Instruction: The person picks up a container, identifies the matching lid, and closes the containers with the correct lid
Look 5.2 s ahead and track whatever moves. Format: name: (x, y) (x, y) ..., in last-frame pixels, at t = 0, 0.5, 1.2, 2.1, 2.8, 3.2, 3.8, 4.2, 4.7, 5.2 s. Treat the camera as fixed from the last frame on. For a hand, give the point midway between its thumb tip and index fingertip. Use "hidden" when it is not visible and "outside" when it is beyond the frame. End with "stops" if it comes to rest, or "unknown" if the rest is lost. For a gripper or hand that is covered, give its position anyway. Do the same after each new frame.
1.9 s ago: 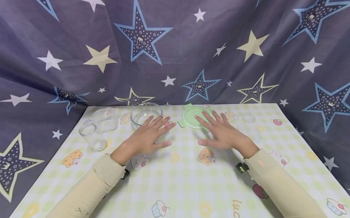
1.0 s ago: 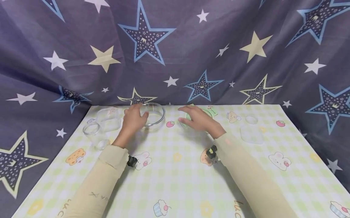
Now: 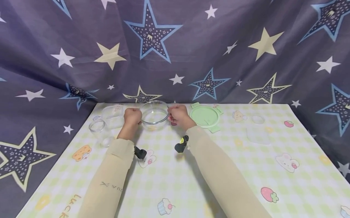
round clear glass container: (154, 115) (154, 115) (156, 117) (166, 123) (176, 130) (184, 133) (194, 136) (198, 139) (203, 143) (205, 144)
left hand: (135, 111) (136, 112) (138, 112) (147, 120) (157, 124) (165, 127) (175, 129) (178, 132) (183, 135) (185, 136)
right hand: (163, 110) (164, 110) (166, 113) (177, 118) (186, 122) (194, 125) (204, 127) (209, 130) (214, 134) (217, 135)

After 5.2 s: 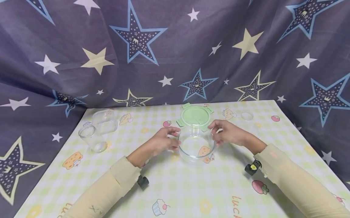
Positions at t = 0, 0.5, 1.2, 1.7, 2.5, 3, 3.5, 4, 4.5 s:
round green lid with four tabs: (195, 116) (195, 116) (195, 116) (195, 116) (195, 116) (195, 115) (195, 114) (193, 111) (194, 106)
left hand: (176, 137) (176, 137) (173, 128) (172, 120) (173, 119) (175, 119) (176, 116) (174, 112) (175, 111)
right hand: (207, 134) (207, 133) (206, 125) (203, 114) (201, 112) (200, 113) (201, 112) (203, 111) (203, 107)

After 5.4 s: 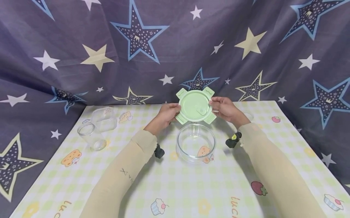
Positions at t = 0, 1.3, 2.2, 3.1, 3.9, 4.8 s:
round green lid with four tabs: (195, 105) (194, 104) (200, 113) (196, 114) (194, 117) (194, 132)
left hand: (177, 106) (175, 106) (179, 112) (173, 115) (163, 102) (177, 122)
right hand: (204, 102) (206, 104) (211, 108) (207, 112) (205, 115) (202, 121)

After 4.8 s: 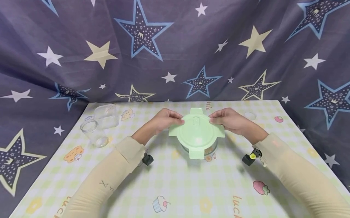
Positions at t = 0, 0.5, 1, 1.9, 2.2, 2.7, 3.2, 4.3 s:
round green lid with four tabs: (196, 131) (197, 135) (199, 136) stops
left hand: (180, 121) (181, 125) (181, 126) (181, 128) (181, 128) (184, 127) (184, 138) (184, 139)
right hand: (204, 120) (205, 124) (206, 126) (206, 127) (206, 127) (200, 131) (200, 141) (198, 128)

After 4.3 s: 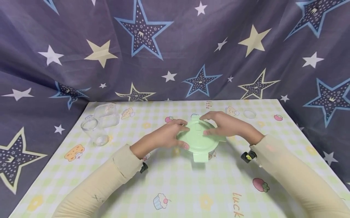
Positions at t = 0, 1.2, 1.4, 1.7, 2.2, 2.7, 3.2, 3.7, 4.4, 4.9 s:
right hand: (197, 126) (192, 123) (192, 124) (192, 125) (192, 125) (191, 125) (191, 126) (192, 126) (193, 124) (208, 126)

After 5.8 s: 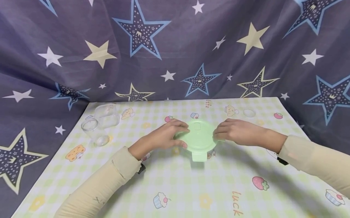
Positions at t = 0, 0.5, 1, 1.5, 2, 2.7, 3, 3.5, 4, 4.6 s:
right hand: (214, 136) (213, 136) (213, 136) (213, 137) (213, 136) (213, 137) (213, 136) (199, 127) (200, 127) (206, 132)

